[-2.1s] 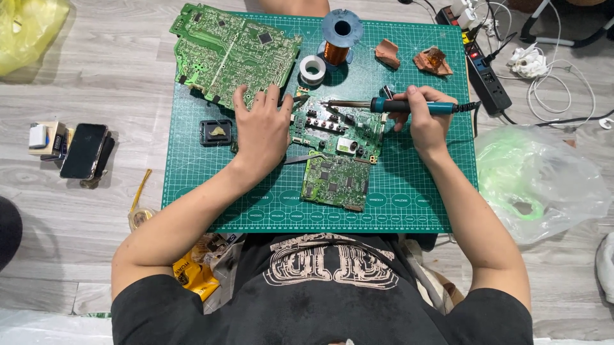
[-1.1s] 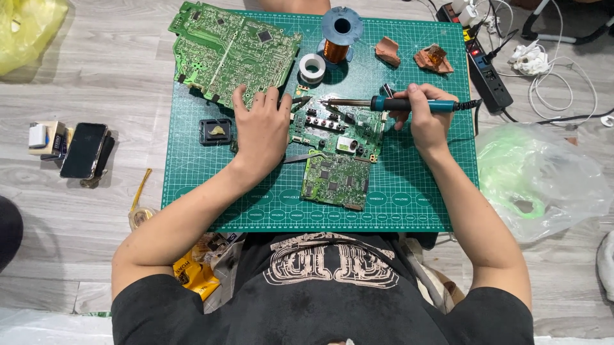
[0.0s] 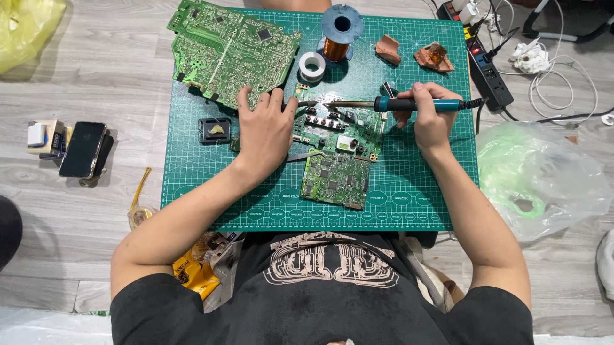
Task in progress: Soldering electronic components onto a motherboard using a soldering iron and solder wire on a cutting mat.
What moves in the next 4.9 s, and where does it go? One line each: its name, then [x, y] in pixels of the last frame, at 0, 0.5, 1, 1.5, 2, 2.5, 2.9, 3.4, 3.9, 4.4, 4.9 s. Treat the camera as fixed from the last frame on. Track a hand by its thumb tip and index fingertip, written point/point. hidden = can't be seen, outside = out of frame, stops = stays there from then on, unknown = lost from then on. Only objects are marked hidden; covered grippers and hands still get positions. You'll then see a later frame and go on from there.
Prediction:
left hand: [282, 114]/[291, 100] [283, 112]/[293, 102] [284, 108]/[296, 101] [285, 109]/[297, 101] [285, 112]/[296, 101] [285, 113]/[294, 101] [286, 114]/[297, 101] [285, 110]/[297, 99] [286, 111]/[299, 101] [284, 106]/[297, 98] [287, 97]/[296, 97]

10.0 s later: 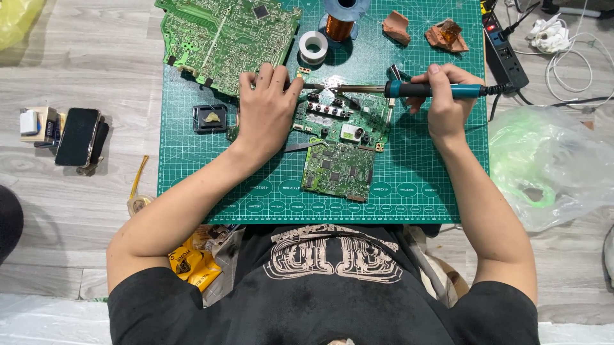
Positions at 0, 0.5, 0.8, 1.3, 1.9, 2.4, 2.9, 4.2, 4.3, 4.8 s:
left hand: [285, 80]/[298, 83] [284, 90]/[292, 76] [285, 88]/[293, 74] [285, 88]/[293, 72] [280, 86]/[290, 71] [282, 87]/[293, 71] [283, 88]/[293, 74] [283, 93]/[295, 70] [284, 91]/[295, 69] [284, 91]/[294, 76]

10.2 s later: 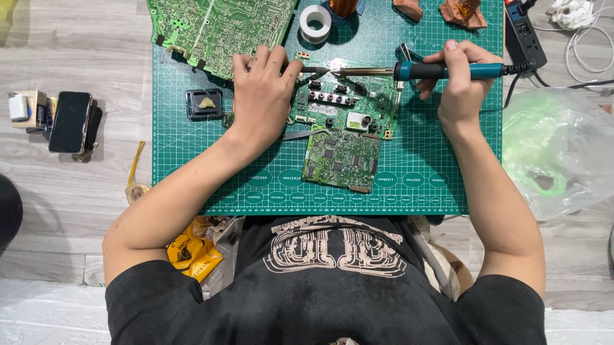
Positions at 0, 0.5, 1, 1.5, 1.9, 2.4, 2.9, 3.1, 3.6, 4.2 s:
right hand: [451, 44]/[436, 65] [449, 44]/[435, 65] [447, 45]/[429, 64] [448, 39]/[424, 59] [444, 41]/[421, 62] stops

